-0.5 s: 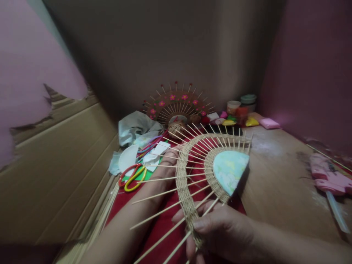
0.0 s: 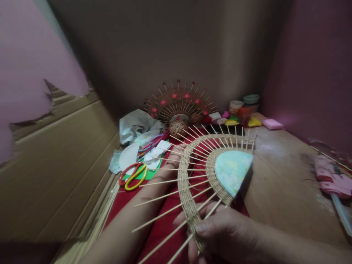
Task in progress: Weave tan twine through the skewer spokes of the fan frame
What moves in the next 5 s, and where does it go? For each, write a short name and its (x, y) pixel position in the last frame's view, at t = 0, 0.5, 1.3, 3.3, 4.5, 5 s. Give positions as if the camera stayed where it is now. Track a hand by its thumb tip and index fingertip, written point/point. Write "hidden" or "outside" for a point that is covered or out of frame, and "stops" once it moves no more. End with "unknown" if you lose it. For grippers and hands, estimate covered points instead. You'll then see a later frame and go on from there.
woven skewer fan frame with pale blue centre: (202, 175) (204, 175) (206, 175) (217, 224) (210, 213) (203, 210)
tan twine strand: hidden hidden hidden hidden (210, 126) (200, 154)
small tan twine ball: hidden hidden hidden hidden (223, 158) (206, 142)
right hand: (199, 229)/(175, 221) (200, 225)/(176, 217) (196, 224)/(173, 213) (192, 185)/(173, 149) (235, 86)/(229, 99) (206, 132)/(205, 129)

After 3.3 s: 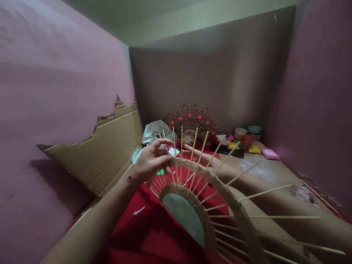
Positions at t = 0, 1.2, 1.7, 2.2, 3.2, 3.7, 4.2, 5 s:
woven skewer fan frame with pale blue centre: (201, 199) (198, 194) (194, 193) (195, 192) (194, 196) (196, 187) (198, 190) (198, 191)
tan twine strand: hidden (213, 143) (201, 164) (192, 157) (184, 160) (196, 155) (196, 149) (203, 153)
small tan twine ball: hidden (220, 170) (209, 155) stops
left hand: (174, 157)/(173, 146) (177, 161)/(177, 150) (178, 160)/(179, 150) (178, 160)/(180, 150) (180, 165)/(183, 163) (190, 159)/(188, 166) (191, 160)/(191, 166) (194, 162)/(194, 167)
right hand: (190, 171)/(183, 150) (235, 117)/(230, 126) (209, 147)/(210, 145) (202, 162)/(191, 150) (186, 164)/(186, 166) (198, 153)/(201, 154) (206, 138)/(207, 137) (212, 137)/(212, 136)

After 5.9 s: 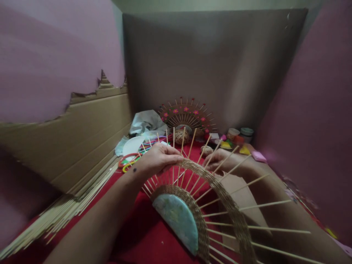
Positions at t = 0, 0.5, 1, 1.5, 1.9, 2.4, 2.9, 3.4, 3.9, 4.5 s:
tan twine strand: (198, 164) (193, 161) (191, 160) (198, 166) (209, 159) (212, 148) (211, 174) (202, 168) (201, 166) (215, 171)
left hand: (184, 159)/(182, 165) (184, 159)/(182, 166) (180, 149)/(181, 145) (197, 167)/(193, 173) (195, 167)/(191, 173) (194, 165)/(191, 171) (195, 163)/(190, 170) (193, 163)/(190, 171) (199, 167)/(203, 160) (206, 172)/(199, 181)
right hand: (204, 172)/(204, 173) (200, 164)/(197, 165) (199, 164)/(197, 167) (200, 168)/(203, 172) (226, 149)/(227, 156) (233, 130)/(235, 126) (224, 184)/(218, 185) (210, 174)/(204, 173) (211, 176)/(203, 171) (226, 171)/(226, 171)

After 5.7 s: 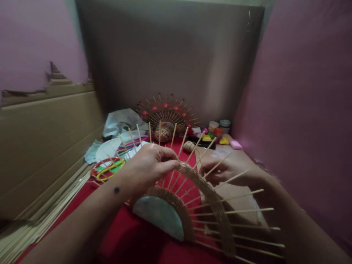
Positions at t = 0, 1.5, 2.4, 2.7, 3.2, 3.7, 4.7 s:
woven skewer fan frame with pale blue centre: (168, 189) (174, 192) (172, 187) (169, 183) (169, 179) (168, 179) (169, 185)
tan twine strand: (194, 167) (195, 170) (205, 160) (212, 154) (192, 163) (189, 161) (197, 172)
left hand: (178, 164)/(177, 171) (192, 171)/(192, 171) (186, 165)/(181, 172) (184, 160)/(178, 168) (178, 156)/(174, 164) (178, 155)/(175, 163) (194, 173)/(195, 171)
right hand: (208, 180)/(202, 181) (196, 171)/(195, 175) (221, 156)/(221, 160) (238, 152)/(238, 153) (208, 171)/(211, 171) (208, 170)/(194, 159) (202, 176)/(194, 174)

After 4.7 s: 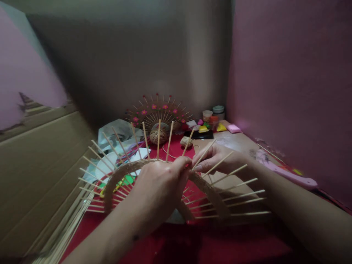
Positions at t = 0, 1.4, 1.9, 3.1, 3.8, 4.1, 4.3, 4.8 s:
woven skewer fan frame with pale blue centre: (163, 189) (153, 177) (151, 178) (146, 155) stops
tan twine strand: (191, 169) (205, 146) (193, 163) (165, 149) (167, 147) (175, 146) (181, 144) (194, 142)
left hand: (187, 171)/(189, 168) (176, 156)/(175, 162) (176, 157)/(175, 163) (165, 129)/(161, 136) (174, 126)/(174, 125) (183, 135)/(184, 138) (182, 140)/(182, 147) (183, 142)/(181, 150)
right hand: (196, 172)/(189, 171) (233, 140)/(232, 143) (206, 167)/(209, 168) unknown

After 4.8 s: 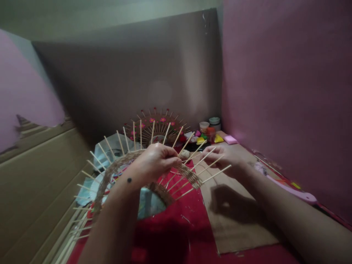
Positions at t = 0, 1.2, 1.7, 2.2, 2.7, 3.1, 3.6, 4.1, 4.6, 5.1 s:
woven skewer fan frame with pale blue centre: (143, 178) (143, 177) (143, 177) (143, 176) (141, 174) (140, 174) (139, 173) (138, 172) (138, 173) (140, 174)
tan twine strand: (193, 159) (195, 162) (188, 162) (189, 166) (195, 163) (200, 155) (202, 153) (198, 156) (179, 174) (178, 174)
left hand: (181, 162)/(180, 170) (181, 159)/(178, 168) (179, 158)/(177, 164) (179, 157)/(177, 164) (176, 154)/(174, 161) (176, 153)/(174, 162) (172, 152)/(172, 159) (171, 149)/(169, 157) (172, 150)/(172, 157) (178, 152)/(179, 156)
right hand: (201, 157)/(201, 161) (205, 161)/(212, 163) (197, 170)/(187, 166) (195, 175)/(187, 173) (203, 166)/(205, 166) (216, 150)/(221, 154) (216, 147)/(220, 147) (209, 160)/(213, 164) (198, 188)/(193, 184) (191, 166)/(195, 178)

